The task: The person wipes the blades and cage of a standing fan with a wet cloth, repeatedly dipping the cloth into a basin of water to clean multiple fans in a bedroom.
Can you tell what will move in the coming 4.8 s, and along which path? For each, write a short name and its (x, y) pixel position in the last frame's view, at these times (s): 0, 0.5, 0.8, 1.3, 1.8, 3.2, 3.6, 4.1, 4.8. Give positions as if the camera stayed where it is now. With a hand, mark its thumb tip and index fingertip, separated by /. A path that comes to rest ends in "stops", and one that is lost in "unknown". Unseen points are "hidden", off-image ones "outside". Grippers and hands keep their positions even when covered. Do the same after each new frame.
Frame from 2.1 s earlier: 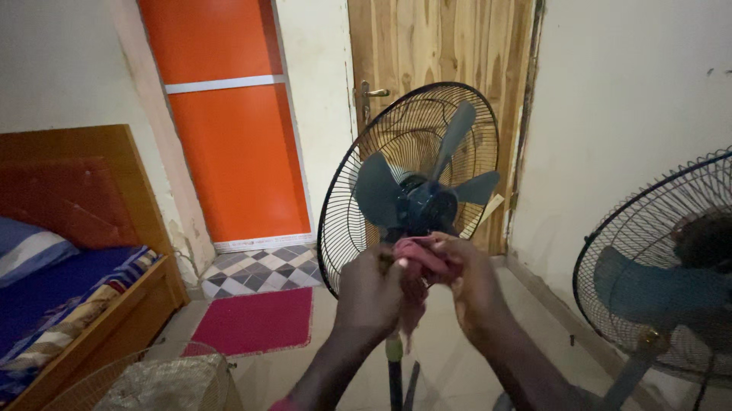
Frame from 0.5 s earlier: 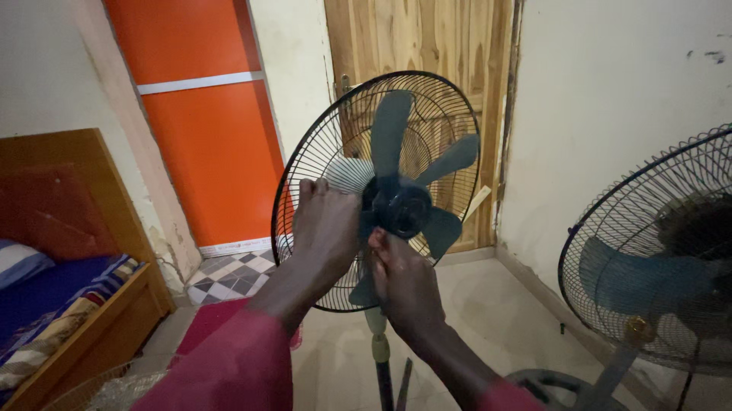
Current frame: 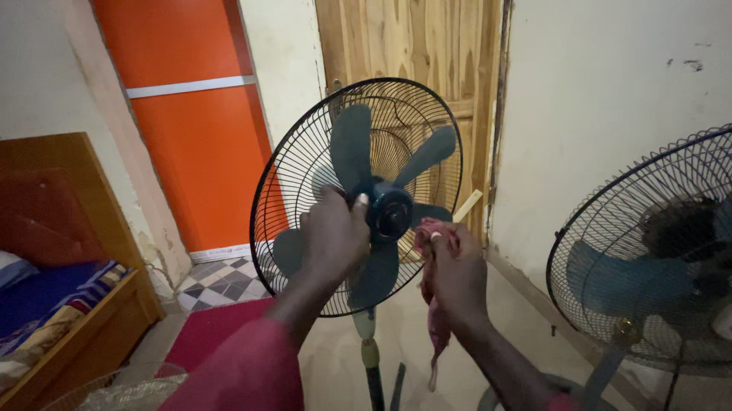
pink cloth: (433, 268) (436, 204) (431, 230) (418, 237) (401, 223) (409, 280) (405, 249) (402, 245) (413, 287)
standing fan with five exposed teal blades: (387, 211) (387, 210) (387, 214) (384, 215) (381, 218) (394, 217) (398, 216) (394, 215) (398, 222)
left hand: (365, 203)/(346, 208) (368, 197)/(360, 205) stops
right hand: (434, 232)/(426, 230) (411, 211)/(416, 200) (407, 221)/(410, 211) (405, 220)/(412, 209) (398, 227)/(403, 215) (414, 243)/(407, 234) (402, 231)/(409, 232) (400, 234)/(399, 233) (414, 260)/(418, 259)

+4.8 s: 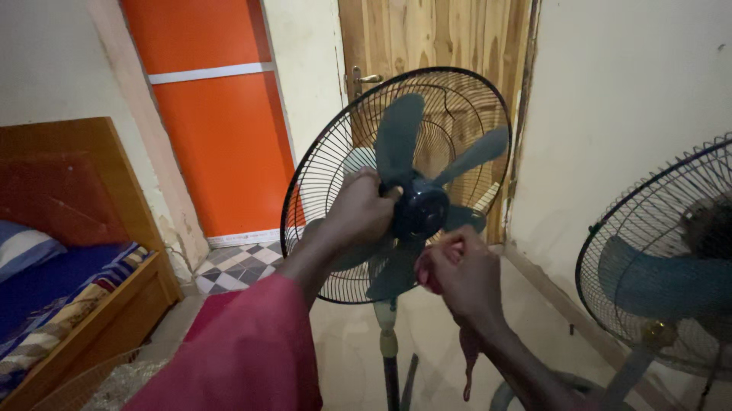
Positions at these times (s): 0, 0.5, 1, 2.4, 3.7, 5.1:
pink cloth: (435, 272) (463, 236) (460, 225) (461, 273) (450, 280) (414, 272)
right hand: (437, 245)/(440, 245) (458, 217)/(466, 215) (447, 214)/(460, 206) (444, 206)/(452, 205) (449, 229)/(450, 234) (410, 238)/(431, 235)

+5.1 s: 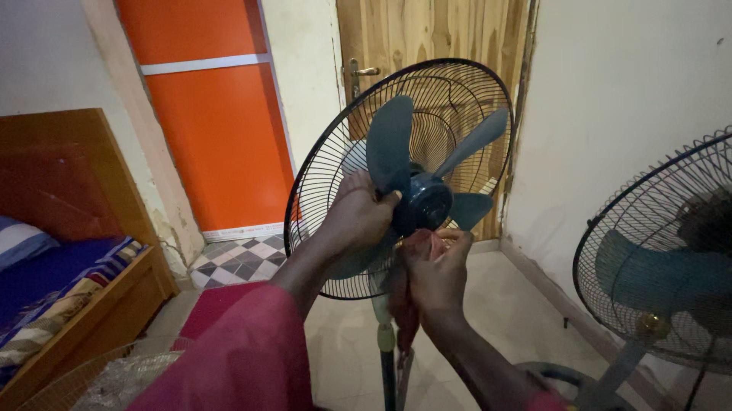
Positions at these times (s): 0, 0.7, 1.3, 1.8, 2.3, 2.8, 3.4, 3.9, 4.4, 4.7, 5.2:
pink cloth: (412, 274) (431, 254) (419, 282) (422, 284) (401, 274) (430, 287) (446, 268) (449, 260) (436, 280) (439, 277) (422, 279)
standing fan with five exposed teal blades: (423, 201) (421, 202) (421, 199) (420, 198) (422, 200) (414, 204) (414, 203) (418, 202) (415, 202) (412, 204) (408, 201)
left hand: (396, 194)/(377, 192) (398, 195)/(383, 193) (398, 192)/(377, 192) (399, 192)/(374, 186) (398, 191)/(375, 187) (389, 191)/(378, 192) (385, 194)/(374, 192) (390, 194)/(375, 194) (386, 193)/(380, 186) (382, 199)/(376, 197) (379, 192)/(373, 189)
right hand: (409, 239)/(430, 235) (425, 238)/(427, 234) (426, 235)/(419, 246) (428, 228)/(419, 243) (423, 230)/(417, 233) (441, 239)/(435, 241) (437, 227)/(443, 226) (441, 221)/(447, 226) (437, 226)/(429, 233) (443, 220)/(444, 222) (422, 224)/(425, 230)

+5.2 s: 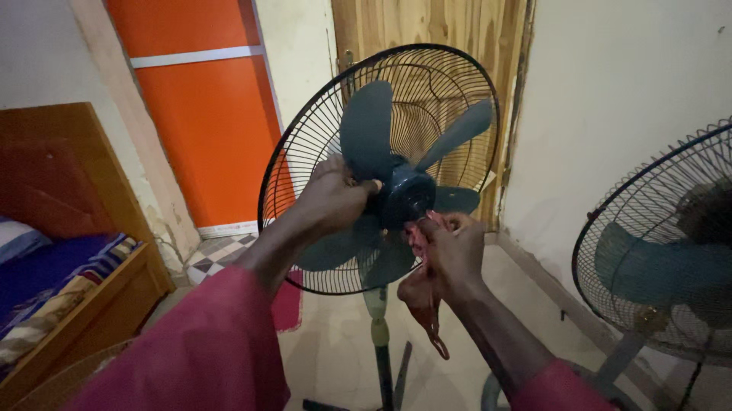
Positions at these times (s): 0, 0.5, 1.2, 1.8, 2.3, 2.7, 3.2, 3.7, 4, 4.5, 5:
pink cloth: (421, 274) (439, 294) (392, 344) outside outside outside outside outside outside outside outside
left hand: (378, 185)/(372, 182) (384, 194)/(372, 191) (376, 362)/(368, 349) outside outside outside outside outside outside outside outside
right hand: (421, 218)/(424, 224) (444, 247)/(429, 239) (414, 342)/(395, 314) outside outside outside outside outside outside outside outside

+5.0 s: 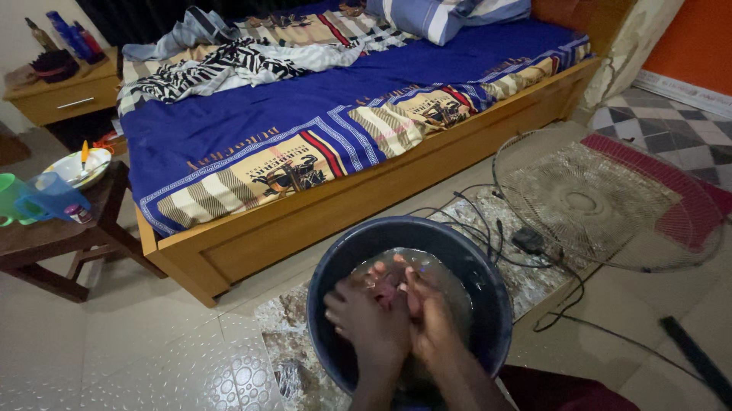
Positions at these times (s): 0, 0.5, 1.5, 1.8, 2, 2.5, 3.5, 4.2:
pink cloth: (391, 288) (412, 301) (391, 306) (387, 300) (385, 296) (388, 296) (532, 215) (626, 267)
left hand: (397, 291)/(355, 281) (401, 315)/(392, 299) (376, 293)/(368, 266) (386, 301)/(378, 282) (390, 303)/(382, 284) (394, 304)/(388, 286) (395, 283)/(377, 257) (542, 250)/(540, 264)
right hand: (411, 269)/(395, 259) (426, 263)/(418, 265) (389, 286)/(380, 289) (388, 283)/(383, 287) (389, 280)/(384, 294) (394, 276)/(388, 300) (511, 224)/(520, 215) (616, 283)/(613, 253)

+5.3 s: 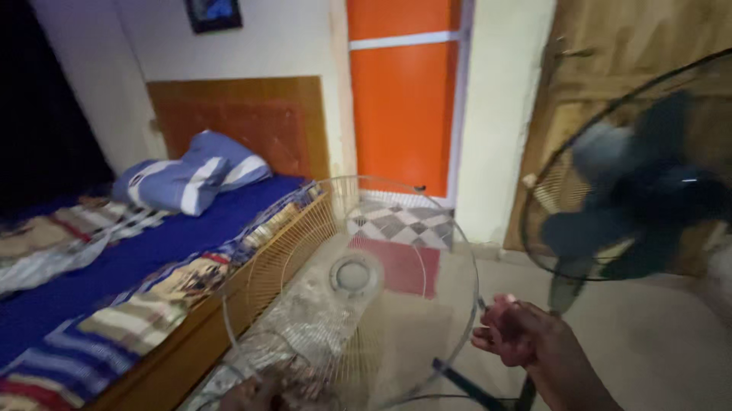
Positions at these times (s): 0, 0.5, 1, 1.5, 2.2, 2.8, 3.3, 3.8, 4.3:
pink cloth: (507, 328) (605, 405) outside outside outside (625, 383) (604, 265) (544, 314) (546, 376)
white wire fan grille: (353, 275) (389, 278) (393, 300) (560, 335) (700, 409) (693, 400) (687, 393) (685, 387) (663, 383)
left hand: (276, 379)/(276, 390) (294, 385)/(294, 375) (291, 406)/(292, 391) (408, 403)/(412, 376) outside/(560, 387) (556, 408)/(549, 370) (552, 394)/(545, 351) (545, 382)/(556, 367) (531, 387)/(532, 362)
right hand: (515, 297)/(495, 312) (598, 360)/(580, 352) (596, 401)/(579, 400) outside outside (617, 404)/(645, 352) (594, 289)/(600, 246) (546, 360)/(534, 316) (563, 399)/(548, 371)

